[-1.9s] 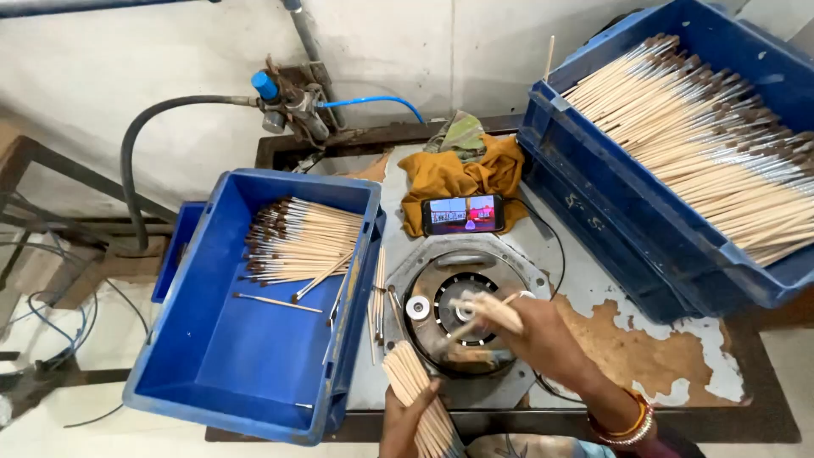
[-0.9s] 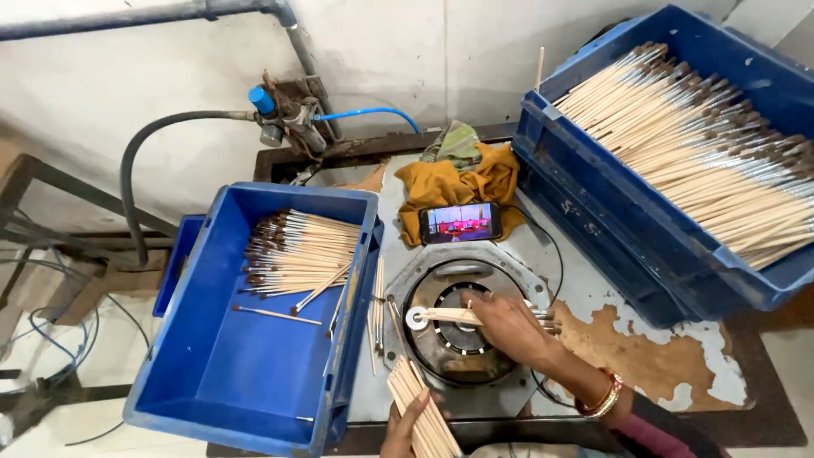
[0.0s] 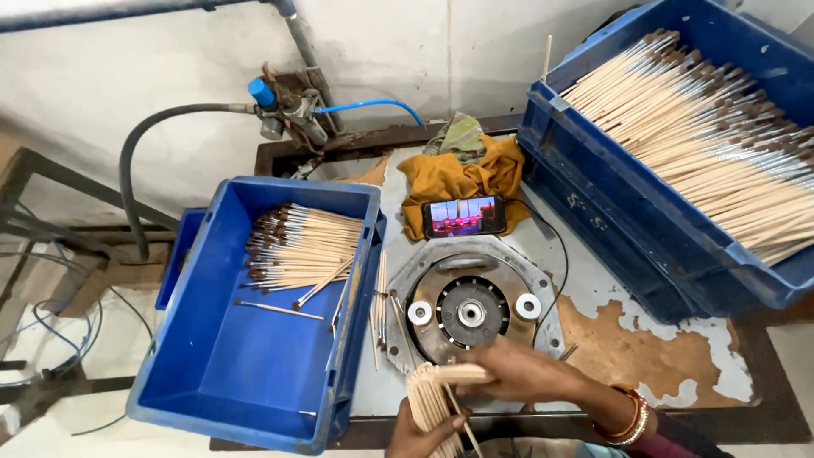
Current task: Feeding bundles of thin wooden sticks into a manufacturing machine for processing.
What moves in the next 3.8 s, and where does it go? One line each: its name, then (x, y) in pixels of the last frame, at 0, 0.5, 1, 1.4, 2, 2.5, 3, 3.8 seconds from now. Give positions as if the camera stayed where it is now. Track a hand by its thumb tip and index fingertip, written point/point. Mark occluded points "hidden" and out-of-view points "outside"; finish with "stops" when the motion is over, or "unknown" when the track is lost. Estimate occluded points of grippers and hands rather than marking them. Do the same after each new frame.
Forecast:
bundle of wooden-handled paintbrushes: (432, 413) (423, 408) (415, 418) (419, 407) (429, 409) (425, 408) (438, 415) (446, 425)
small bunch of wooden-handled paintbrushes: (464, 374) (508, 295) (470, 319) (486, 310) (450, 380) (474, 313) (474, 336) (480, 344)
left hand: (460, 418)/(450, 380) (438, 394)/(429, 385) (430, 411)/(425, 399) (421, 382)/(418, 378) (448, 412)/(438, 386) (433, 394)/(426, 383) (449, 395)/(443, 381) (462, 412)/(448, 390)
right hand: (467, 398)/(465, 380) (508, 303)/(509, 282) (476, 321)/(467, 305) (482, 317)/(485, 307) (453, 377)/(450, 353) (483, 319)/(474, 298) (460, 360)/(462, 361) (457, 362)/(456, 347)

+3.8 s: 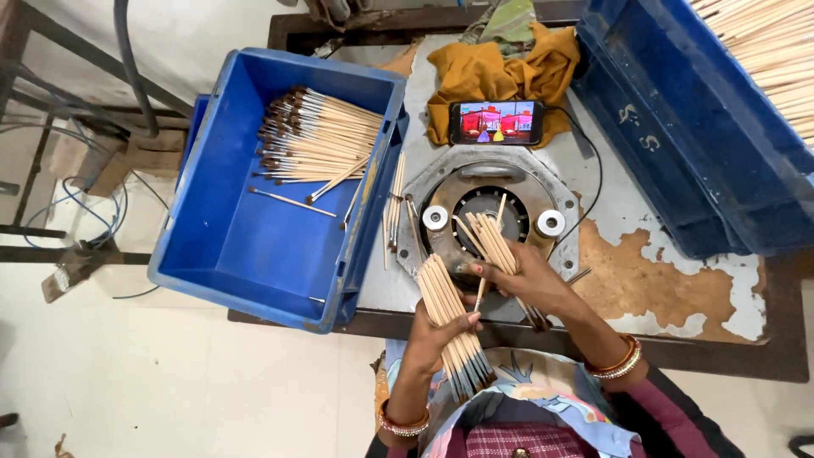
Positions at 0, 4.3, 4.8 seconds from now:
bundle of wooden-handled paintbrushes: hidden (300, 153) (290, 186)
left hand: (471, 317)/(459, 295) (320, 152)/(327, 135) (330, 187)/(332, 168)

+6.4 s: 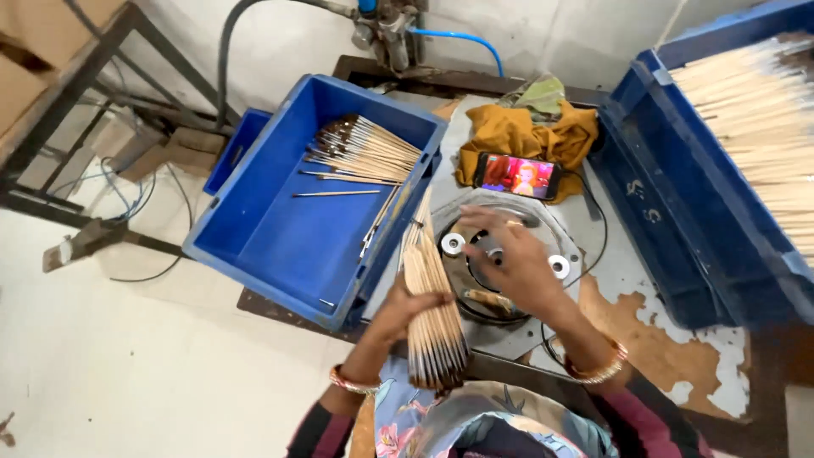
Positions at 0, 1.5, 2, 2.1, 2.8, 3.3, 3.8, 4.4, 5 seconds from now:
bundle of wooden-handled paintbrushes: (432, 312) (425, 352) (436, 349) (437, 353) (412, 353) (418, 345) (422, 283) (421, 315) (441, 357)
small bunch of wooden-handled paintbrushes: hidden (512, 247) (459, 301) (468, 299) (596, 256) (492, 251) (582, 285) (573, 252) (458, 322)
left hand: (444, 299)/(431, 266) (429, 315)/(428, 308) (450, 334)/(451, 306) (451, 336)/(451, 307) (412, 313)/(416, 311) (424, 315)/(418, 302) (430, 255)/(440, 229) (434, 284)/(436, 268) (458, 341)/(458, 316)
right hand: (465, 255)/(466, 225) (498, 253)/(500, 250) (469, 313)/(467, 304) (472, 308)/(471, 307) (568, 249)/(561, 246) (502, 258)/(507, 256) (574, 300)/(581, 279) (573, 263)/(570, 243) (473, 324)/(470, 310)

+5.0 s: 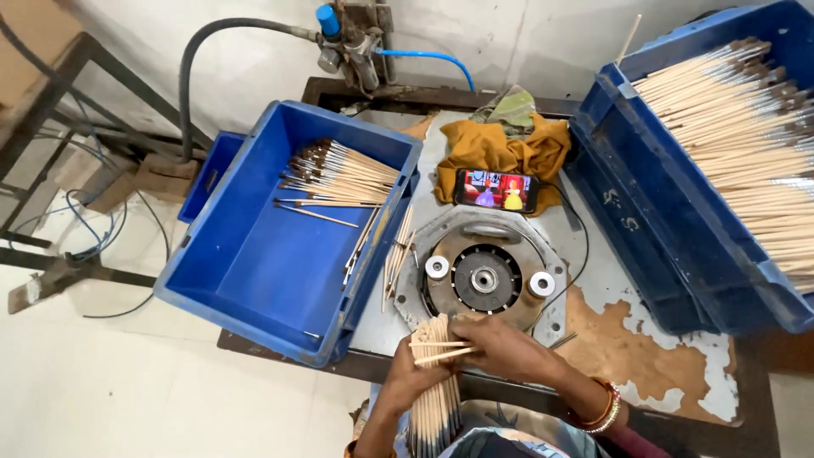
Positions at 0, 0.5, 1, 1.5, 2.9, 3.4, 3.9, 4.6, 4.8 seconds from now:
bundle of wooden-handled paintbrushes: (434, 385) (437, 382) (415, 371) (424, 367) (426, 373) (424, 365) (419, 371) (423, 365) (422, 363)
small bunch of wooden-handled paintbrushes: (448, 351) (459, 344) (574, 277) (499, 261) (482, 266) (444, 331) (476, 269) (482, 267) (478, 263)
left hand: (450, 367)/(447, 340) (461, 372)/(462, 336) (413, 325)/(415, 321) (435, 344)/(421, 319) (433, 345)/(418, 330) (446, 350)/(437, 317) (422, 344)/(412, 333) (430, 340)/(427, 333) (433, 350)/(426, 338)
right hand: (463, 352)/(459, 337) (473, 353)/(470, 347) (546, 275)/(534, 266) (488, 277)/(483, 273) (500, 282)/(497, 268) (473, 326)/(462, 311) (492, 276)/(486, 258) (501, 276)/(495, 258) (493, 276)/(488, 266)

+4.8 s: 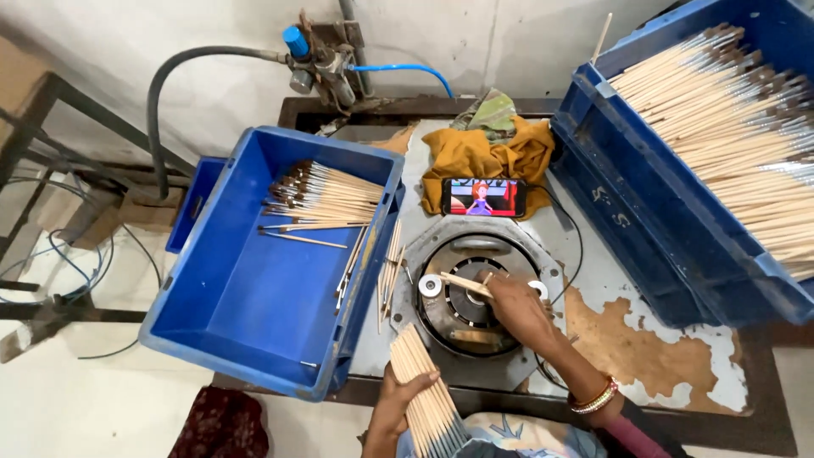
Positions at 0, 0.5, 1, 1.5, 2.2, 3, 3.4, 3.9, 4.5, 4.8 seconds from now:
bundle of wooden-handled paintbrushes: (426, 394) (430, 390) (430, 397) (419, 409) (433, 409) (432, 394) (429, 401) stops
small bunch of wooden-handled paintbrushes: (473, 286) (479, 285) (471, 313) (479, 286) (483, 290) (484, 290) (475, 295) (474, 293) (526, 313) (521, 368)
left hand: (436, 380)/(428, 367) (438, 364)/(433, 353) (447, 378)/(438, 344) (430, 382)/(429, 365) (433, 365)/(430, 347) (440, 362)/(436, 354) (433, 373)/(422, 353) (428, 358)/(429, 347) (419, 362)/(420, 351) (433, 377)/(425, 359)
right hand: (490, 299)/(484, 289) (507, 300)/(498, 281) (479, 327)/(471, 312) (484, 299)/(491, 288) (507, 299)/(510, 291) (501, 299)/(495, 282) (485, 307)/(479, 279) (495, 301)/(489, 283) (502, 315)/(500, 317) (498, 375)/(497, 379)

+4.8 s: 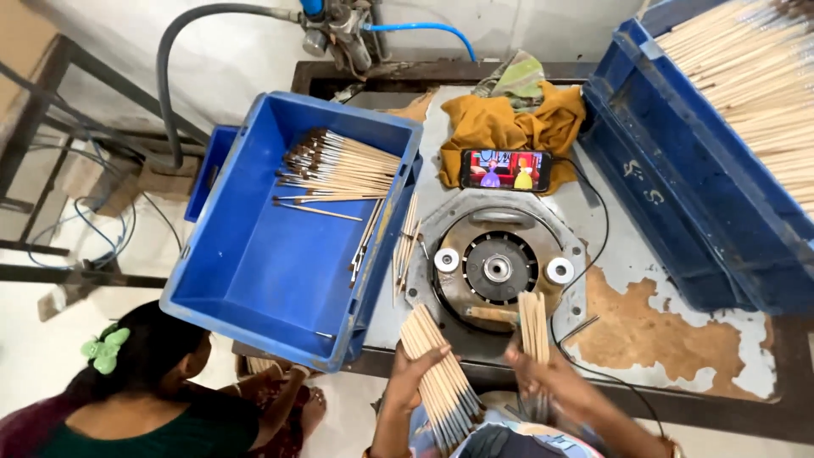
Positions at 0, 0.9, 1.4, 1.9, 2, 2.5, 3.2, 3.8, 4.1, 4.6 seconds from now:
bundle of wooden-handled paintbrushes: (440, 375) (425, 369) (434, 355) (431, 365) (432, 351) (429, 363) (439, 365) stops
small bunch of wooden-handled paintbrushes: (534, 343) (487, 267) (532, 266) (489, 260) (464, 308) (484, 265) (486, 268) (474, 320) (487, 268) (463, 333)
left hand: (444, 348)/(436, 330) (426, 344)/(420, 328) (453, 340)/(447, 319) (436, 345)/(426, 327) (450, 340)/(440, 317) (438, 346)/(428, 329) (442, 334)/(439, 325) (456, 353)/(453, 321) (439, 342)/(435, 330) (460, 354)/(453, 327)
right hand: (510, 350)/(508, 353) (501, 270)/(497, 252) (517, 292)/(505, 280) (499, 283)/(492, 259) (480, 313)/(480, 290) (506, 279)/(495, 256) (511, 276)/(503, 252) (489, 326)/(481, 306) (508, 276)/(500, 253) (475, 338)/(473, 321)

